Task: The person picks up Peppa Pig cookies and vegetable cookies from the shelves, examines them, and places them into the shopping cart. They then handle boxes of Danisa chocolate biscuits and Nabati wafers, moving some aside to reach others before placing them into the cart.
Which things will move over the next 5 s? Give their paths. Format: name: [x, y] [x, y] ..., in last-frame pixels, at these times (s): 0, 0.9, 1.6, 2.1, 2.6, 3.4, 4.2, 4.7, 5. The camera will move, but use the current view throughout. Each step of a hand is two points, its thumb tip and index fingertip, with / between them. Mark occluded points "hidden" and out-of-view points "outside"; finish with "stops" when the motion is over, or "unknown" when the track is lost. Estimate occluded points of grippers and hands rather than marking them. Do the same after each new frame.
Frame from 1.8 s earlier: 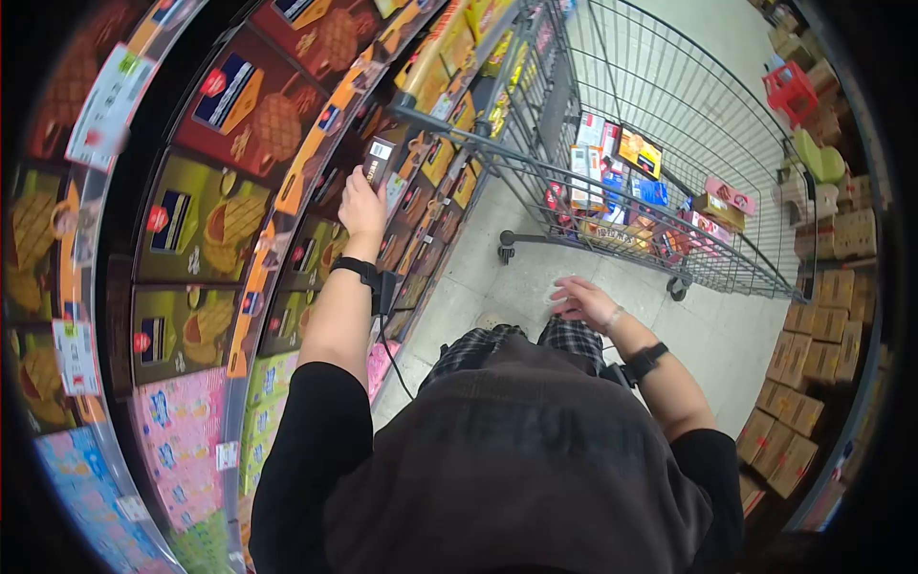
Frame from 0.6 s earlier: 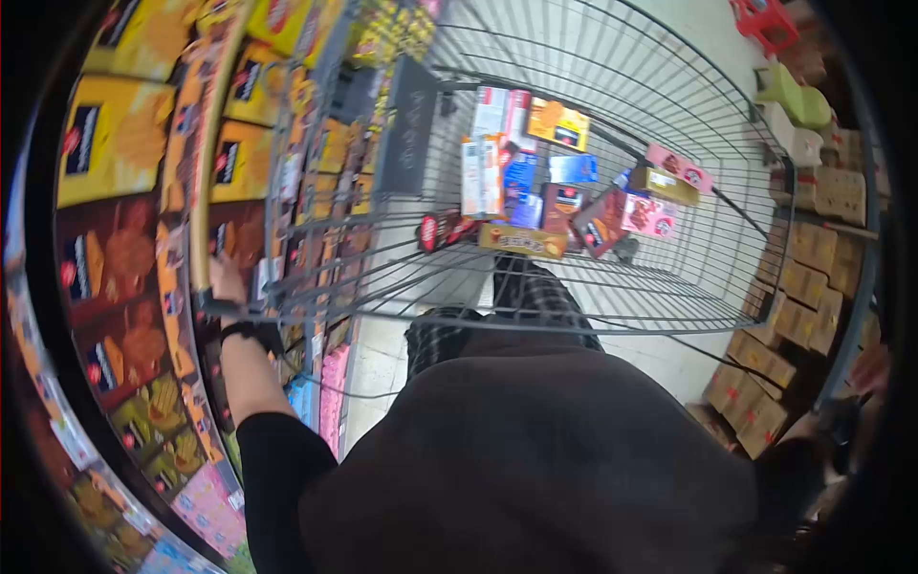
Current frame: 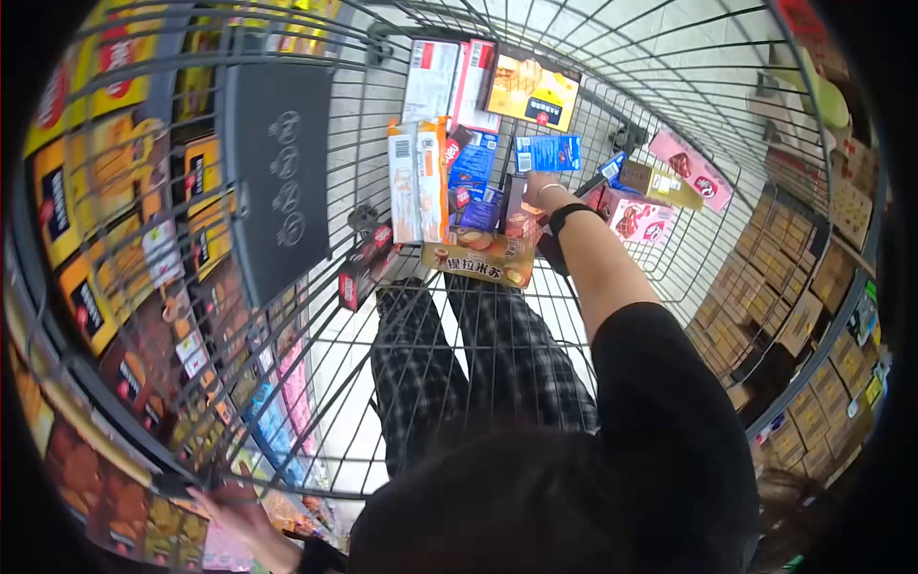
brown chocolate crisp box: [522, 210] [531, 189] [329, 365] [245, 383] [232, 398] [209, 561] [190, 485] [189, 495] [195, 501]
brown chocolate crisp box: [591, 208] [591, 208] [591, 208] [569, 218] [579, 212] [494, 383] [542, 479] [537, 464] [522, 454]
left hand: [185, 501]/[180, 466] [192, 480]/[183, 472] [315, 446]/[245, 402] [255, 449]/[206, 431] [253, 471]/[207, 448] [248, 571]/[228, 545] [212, 452]/[196, 460] [201, 449]/[183, 457] [206, 451]/[187, 458]
right hand: [523, 195]/[528, 177] [550, 192]/[550, 170] [472, 200]/[452, 184] [561, 206]/[558, 197] [578, 213]/[571, 202] [551, 516]/[574, 468] outside/[585, 560] [558, 568]/[580, 544] [546, 564]/[565, 537]

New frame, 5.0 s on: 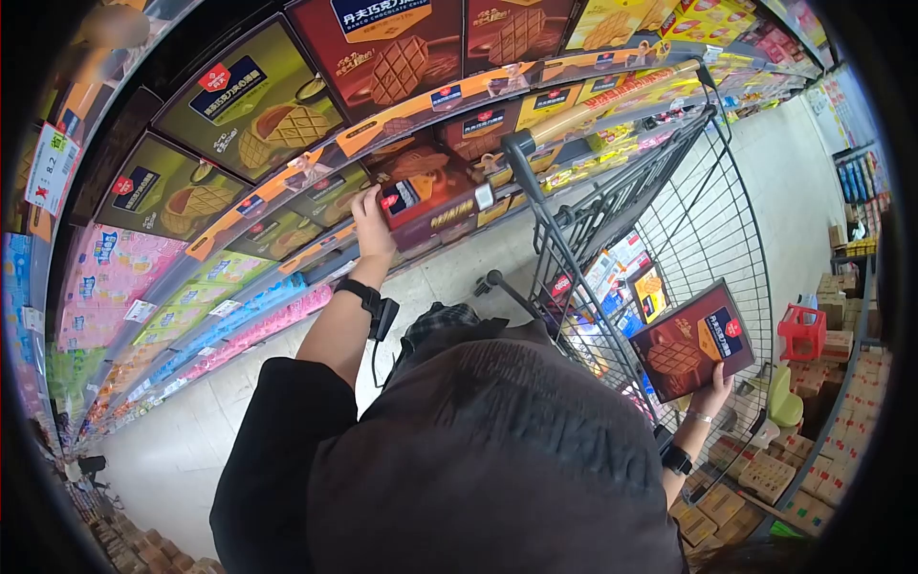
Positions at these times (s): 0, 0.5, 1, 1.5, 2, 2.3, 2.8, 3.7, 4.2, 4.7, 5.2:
brown chocolate crisp box: [427, 197] [411, 199] [425, 177] [405, 162] [463, 156] [463, 156] hidden hidden hidden hidden hidden
brown chocolate crisp box: [691, 343] [690, 345] [686, 345] [686, 340] [694, 320] [668, 265] [444, 222] [389, 168] [407, 165] [351, 230] hidden
left hand: [386, 214]/[379, 187] [389, 213]/[367, 188] [381, 206]/[374, 177] [388, 201]/[374, 198] [416, 167]/[404, 137] [534, 252]/[535, 226] [345, 229]/[366, 222] [337, 189]/[347, 191] [352, 169]/[337, 169] [299, 264]/[306, 232] [46, 331]/[46, 182]
right hand: [723, 364]/[724, 352] [722, 366]/[724, 354] [717, 366]/[719, 355] [717, 360]/[720, 348] [724, 341]/[725, 333] [715, 276]/[698, 267] [666, 279]/[638, 278] [673, 307]/[652, 305] [672, 305]/[653, 302] [665, 312]/[645, 310] [764, 425]/[743, 376]

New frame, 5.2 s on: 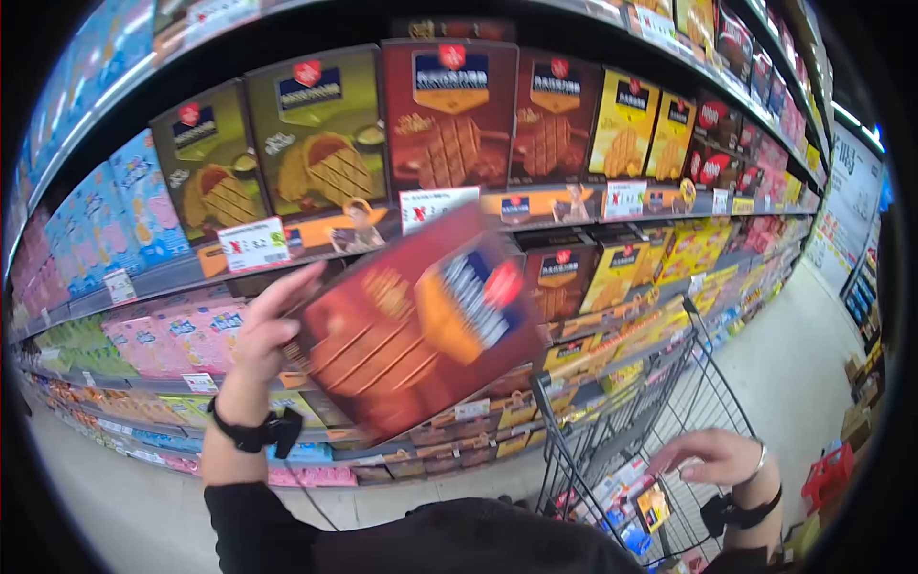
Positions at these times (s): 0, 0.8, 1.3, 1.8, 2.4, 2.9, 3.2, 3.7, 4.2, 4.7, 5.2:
brown chocolate crisp box: [416, 319] [604, 107] [568, 109] [540, 180] hidden hidden hidden hidden hidden hidden hidden
green waffle biscuit box: hidden hidden hidden hidden hidden hidden hidden [297, 271] [279, 283] [333, 420] [383, 474]
left hand: [293, 335]/[320, 273] [398, 239]/[401, 198] [337, 268]/[341, 230] [342, 266]/[343, 231] [337, 268]/[337, 235] [394, 379]/[390, 359] [314, 324]/[306, 297] [250, 295]/[221, 280] [240, 297]/[236, 285] [291, 438]/[281, 401] [348, 483]/[364, 473]
right hand: [679, 471]/[657, 453] [638, 152]/[650, 135] [595, 148]/[602, 131] [564, 158]/[588, 130] [532, 239]/[544, 201] [642, 460]/[635, 449] [641, 518]/[641, 496] [518, 504]/[514, 483] [324, 291]/[363, 260] [386, 441]/[399, 418] [423, 471]/[411, 467]

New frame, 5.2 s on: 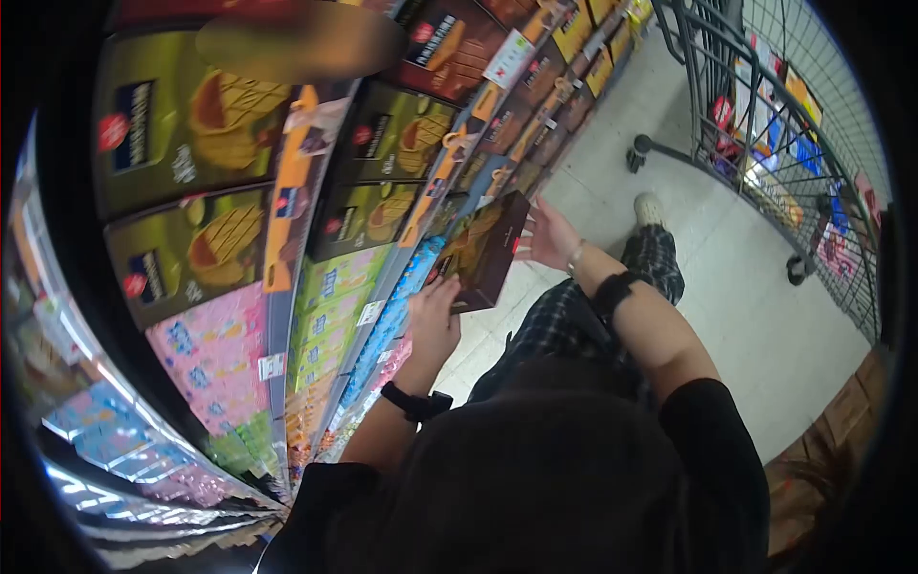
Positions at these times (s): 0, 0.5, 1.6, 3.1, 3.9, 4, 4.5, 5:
green waffle biscuit box: [480, 254] [490, 199] [472, 178] hidden hidden hidden hidden hidden
orange and white wafer pack: hidden hidden hidden [740, 106] [745, 92] [748, 93] [819, 93] [817, 159]
left hand: [454, 308]/[454, 282] [484, 248]/[484, 234] [455, 203]/[446, 207] [831, 156]/[814, 131] [826, 149]/[808, 126] [826, 148]/[808, 125] [825, 139]/[810, 118] [827, 130]/[814, 109]
right hand: [524, 201]/[508, 205] [497, 171]/[497, 170] [555, 205]/[551, 210] [788, 197]/[785, 187] [756, 119]/[758, 116] [761, 121]/[763, 118] [853, 116]/[845, 106] [841, 191]/[837, 185]

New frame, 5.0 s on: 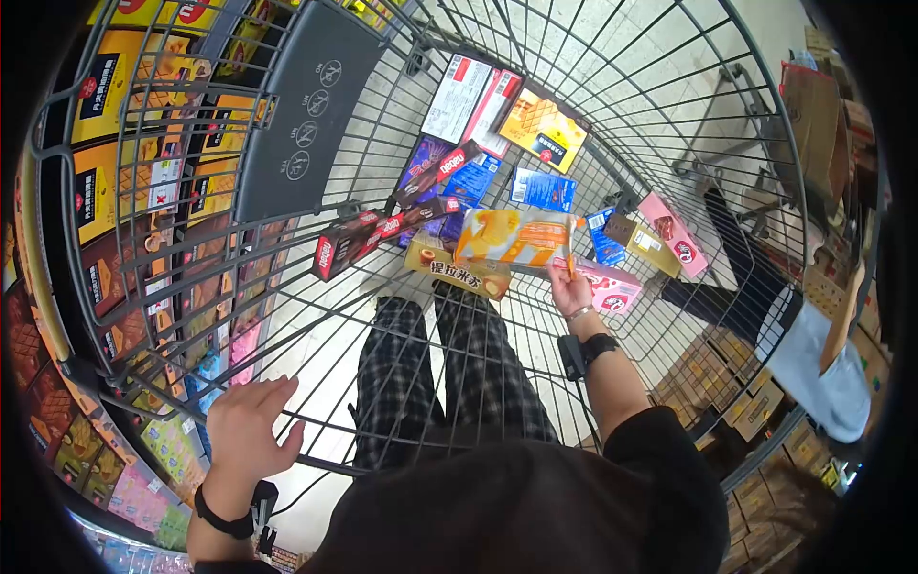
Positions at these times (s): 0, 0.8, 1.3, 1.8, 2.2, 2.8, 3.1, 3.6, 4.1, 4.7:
orange and white wafer pack: [516, 238] [551, 219] stops
yellow butter crisp box: [542, 129] [542, 129] [539, 123] [546, 126] [493, 205] outside [192, 513] [223, 435] [198, 419] [186, 508]
left hand: [293, 423]/[292, 387] [294, 426]/[295, 390] [293, 423]/[297, 387] [291, 425]/[290, 388] [286, 425]/[284, 379] [166, 563]/[138, 496] [189, 486]/[179, 458] [247, 427]/[234, 413] [226, 418]/[210, 399] [200, 495]/[177, 480]
right hand: [571, 260]/[562, 255] [590, 137]/[591, 141] [553, 138]/[559, 151] [554, 149]/[551, 148] [540, 230]/[515, 223] outside [182, 481]/[158, 470] [254, 417]/[244, 403] [233, 397]/[223, 383] [209, 485]/[192, 469]

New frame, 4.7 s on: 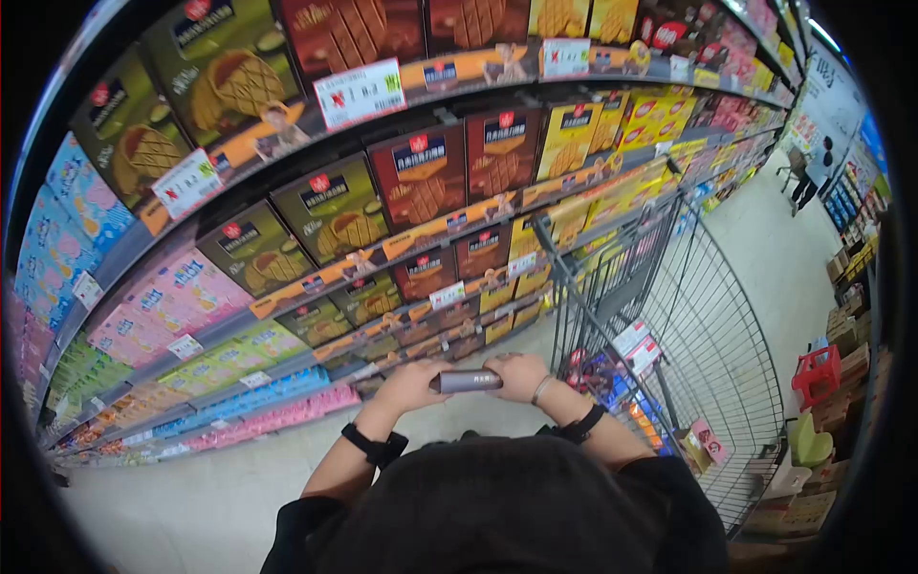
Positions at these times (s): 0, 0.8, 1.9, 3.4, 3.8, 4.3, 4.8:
yellow butter crisp box: [466, 380] [339, 445] [559, 125] outside outside hidden hidden
left hand: [448, 397]/[452, 369] [337, 443]/[328, 418] [463, 367]/[351, 136] outside outside [473, 116]/[490, 88] [628, 352]/[641, 343]
right hand: [492, 392]/[491, 372] [370, 457]/[362, 427] [709, 60]/[658, 44] outside outside outside [700, 426]/[700, 426]

